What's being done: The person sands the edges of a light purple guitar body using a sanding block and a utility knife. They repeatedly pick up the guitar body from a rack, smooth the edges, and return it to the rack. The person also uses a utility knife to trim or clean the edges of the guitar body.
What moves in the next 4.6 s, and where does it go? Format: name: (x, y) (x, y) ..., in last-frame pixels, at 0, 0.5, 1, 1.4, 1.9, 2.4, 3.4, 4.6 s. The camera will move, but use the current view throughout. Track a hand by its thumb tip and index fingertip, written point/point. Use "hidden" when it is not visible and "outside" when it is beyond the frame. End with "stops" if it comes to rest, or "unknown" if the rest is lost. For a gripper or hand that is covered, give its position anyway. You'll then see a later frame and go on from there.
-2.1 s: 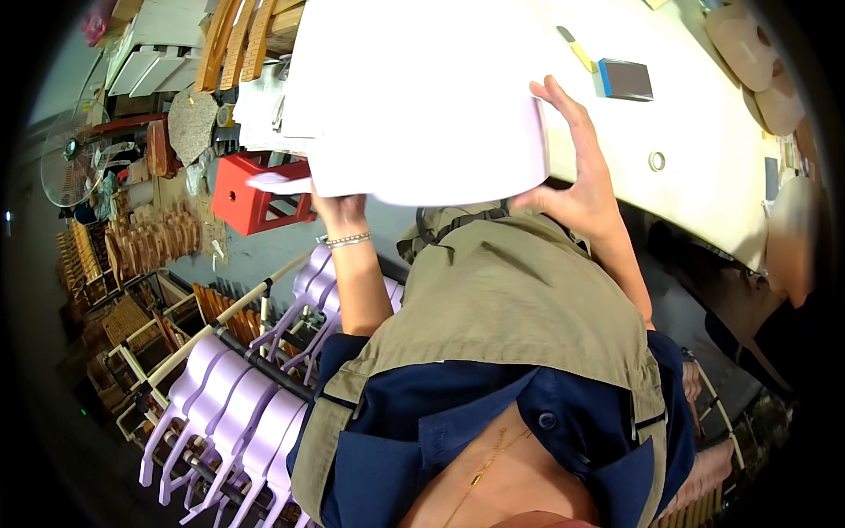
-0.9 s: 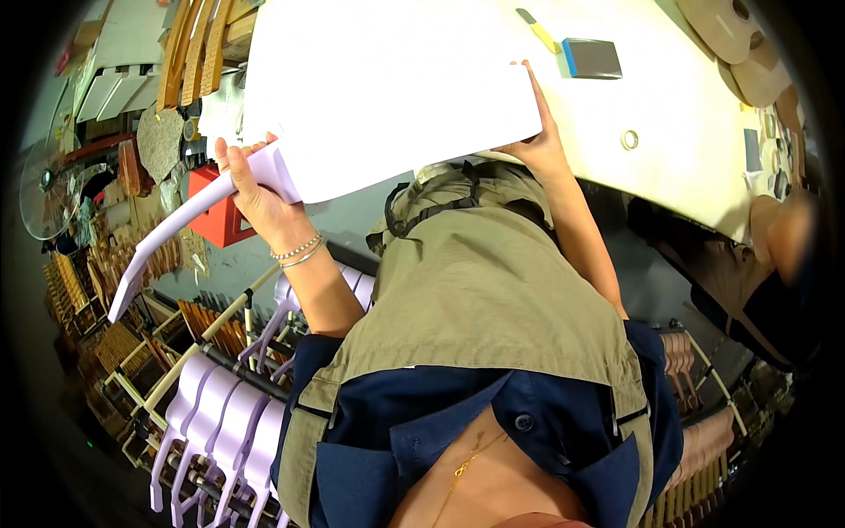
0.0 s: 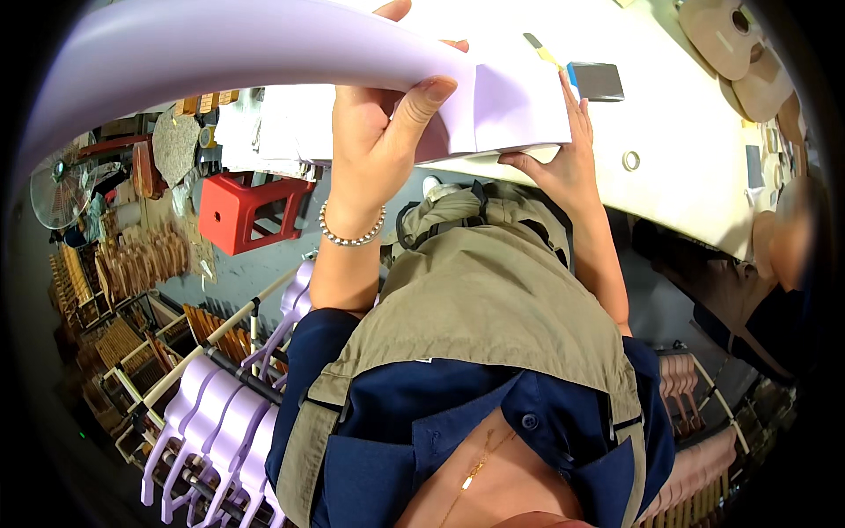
light purple ukulele: (502, 108) (420, 84) (427, 94) (435, 102) (444, 96) (452, 102) (461, 108) (509, 121)
left hand: (456, 78)/(412, 10) (263, 101)/(272, 84) (271, 132)/(286, 118) (270, 132)/(280, 115) (294, 130)/(305, 114) (296, 128)/(305, 112) (313, 103)/(317, 88) (298, 103)/(338, 59)
right hand: (500, 158)/(551, 72) (578, 137)/(543, 114) (580, 138)/(532, 114) (584, 143)/(535, 117) (513, 131)/(539, 94) (402, 237)/(387, 153) (433, 206)/(430, 166) (594, 134)/(565, 115)

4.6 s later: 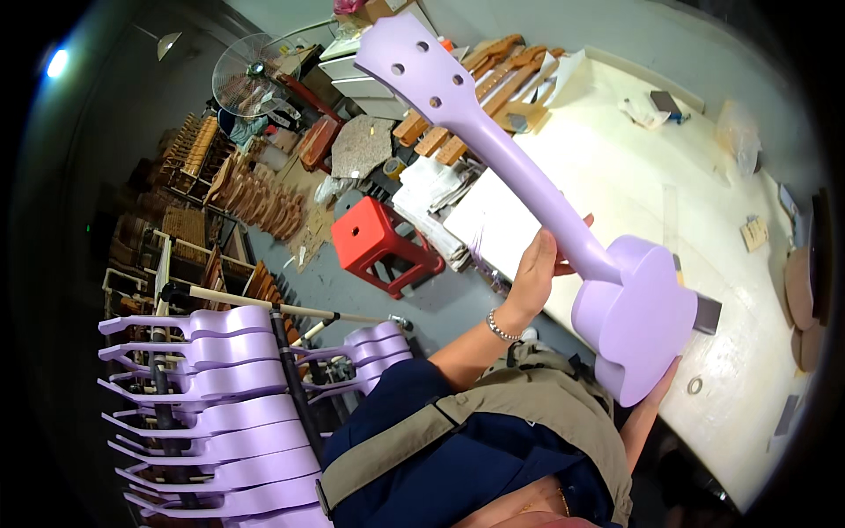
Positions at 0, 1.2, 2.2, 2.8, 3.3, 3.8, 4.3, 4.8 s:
light purple ukulele: (636, 317) (475, 283) (458, 443) (427, 465) (399, 456) (399, 449) (386, 456) (386, 456)
left hand: (546, 228)/(575, 214) (469, 210)/(458, 187) (428, 378)/(426, 382) (438, 460)/(437, 463) (410, 463)/(410, 465) (396, 468)/(401, 469) (392, 450)/(386, 451) (409, 435)/(398, 438)
right hand: (681, 353)/(669, 331) (641, 306)/(596, 305) (601, 316)/(573, 337) (556, 364)/(547, 380) (529, 402)/(529, 410) (529, 418)/(535, 422) (528, 426)/(537, 426) (536, 417)/(535, 416)

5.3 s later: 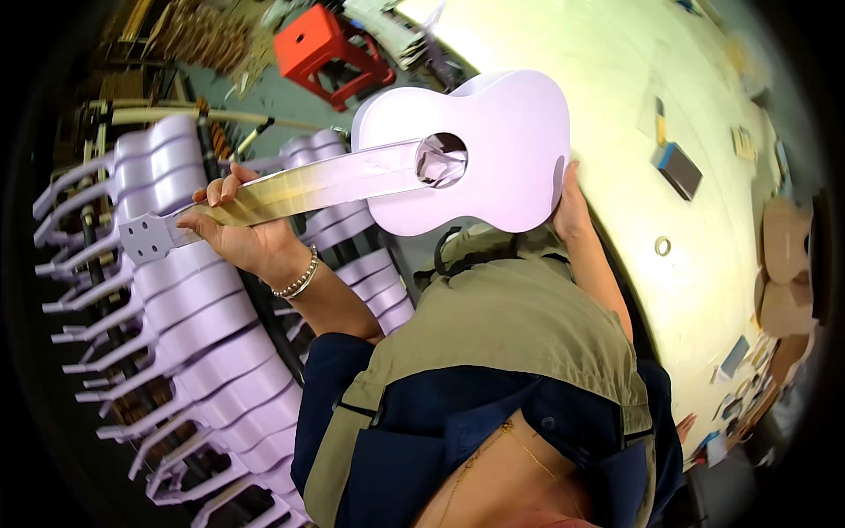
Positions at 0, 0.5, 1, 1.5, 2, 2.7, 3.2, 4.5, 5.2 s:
light purple ukulele: (469, 156) (558, 113) (555, 81) (583, 94) (581, 89) (598, 84) (598, 101) (533, 79) (539, 93)
left hand: (176, 224)/(201, 197) (414, 34)/(427, 19) outside outside outside outside outside (414, 35)/(433, 34) (420, 43)/(435, 42)
right hand: (575, 158)/(545, 151) (664, 183)/(627, 149) (673, 177)/(633, 134) (671, 193)/(638, 153) (680, 190)/(650, 152) (599, 166)/(601, 151) (667, 180)/(685, 186) (596, 160)/(651, 115) (655, 163)/(654, 111)

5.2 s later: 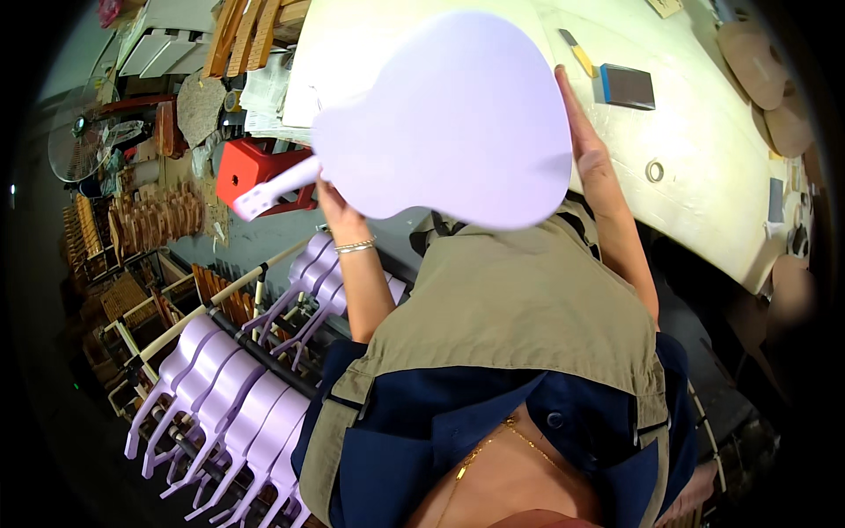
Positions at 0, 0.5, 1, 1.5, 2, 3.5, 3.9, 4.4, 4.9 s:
light purple ukulele: (446, 125) (457, 145) (499, 121) (545, 109) (572, 125) (493, 91) (525, 114) (555, 133) (569, 127)
left hand: (320, 163)/(331, 147) (287, 142)/(282, 135) (380, 108)/(365, 42) (496, 77)/(452, 11) (543, 97)/(537, 70) (312, 111)/(334, 94) (361, 99)/(372, 78) (417, 108)/(432, 77) (372, 85)/(406, 47)
right hand: (590, 158)/(556, 77) (522, 169)/(560, 90) (550, 155)/(575, 78) (538, 166)/(589, 75) (572, 208)/(572, 101) (624, 141)/(572, 123) (629, 147)/(587, 124) (603, 159)/(605, 129) (625, 150)/(609, 124)

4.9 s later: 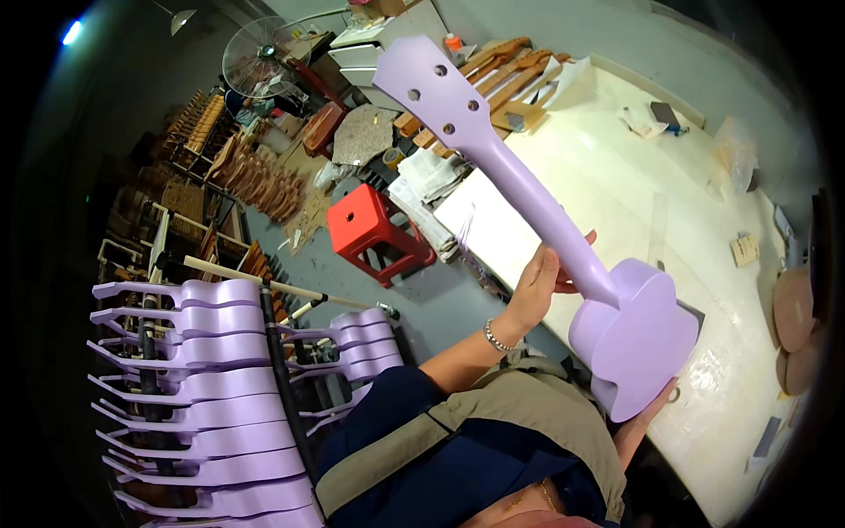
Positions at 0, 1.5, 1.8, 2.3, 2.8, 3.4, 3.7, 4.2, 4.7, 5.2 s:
light purple ukulele: (634, 337) (618, 329) (625, 332) (626, 332) (536, 265) (532, 258) (528, 257) (491, 247) (501, 225) (502, 226)
left hand: (551, 246)/(577, 233) (559, 230)/(577, 193) (585, 252)/(599, 211) (615, 282)/(624, 240) (600, 213)/(583, 175) (588, 196)/(573, 169) (596, 195)/(581, 176) (624, 275)/(636, 238) (594, 308)/(611, 303) (584, 312)/(595, 314)
right hand: (661, 371)/(660, 349) (621, 368)/(613, 371) (627, 361)/(613, 361) (634, 355)/(611, 352) (643, 351)/(604, 338) unknown

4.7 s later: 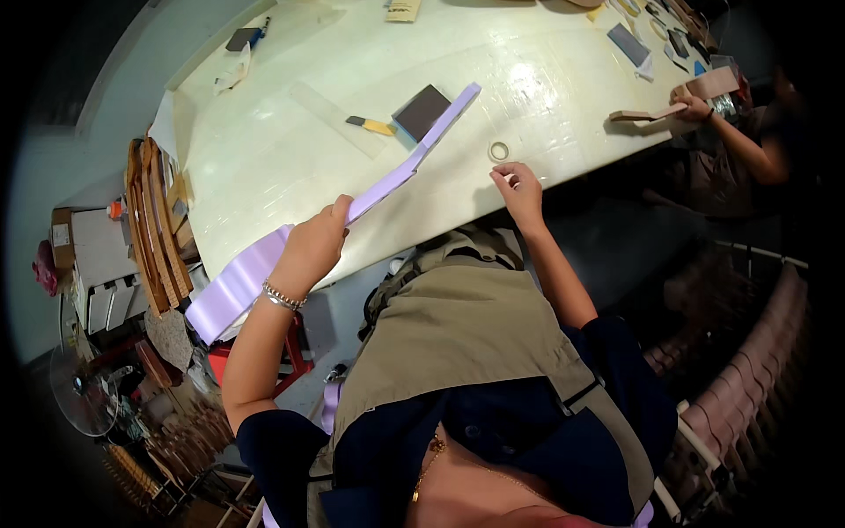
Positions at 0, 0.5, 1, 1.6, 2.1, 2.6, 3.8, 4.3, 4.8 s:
light purple ukulele: (244, 284) (254, 273) (255, 262) (262, 259) (262, 259) (262, 259) (392, 356) (431, 382) (438, 403)
small roll of tape: (499, 150) (518, 146) (479, 163) (499, 183) (555, 131) (529, 131) hidden hidden hidden
left hand: (344, 230)/(346, 209) (360, 227)/(367, 214) (439, 185)/(435, 167) (466, 180)/(469, 178) (461, 167)/(454, 165) (457, 154)/(444, 135) (387, 384)/(387, 391) (449, 405)/(454, 407) (455, 430)/(459, 432)
right hand: (492, 174)/(494, 170) (511, 156)/(514, 152) (485, 181)/(484, 176) (486, 181)/(486, 176) (542, 126)/(555, 110) (517, 128)/(527, 108) (390, 148)/(378, 136) (359, 297)/(348, 292) (361, 324)/(352, 319)

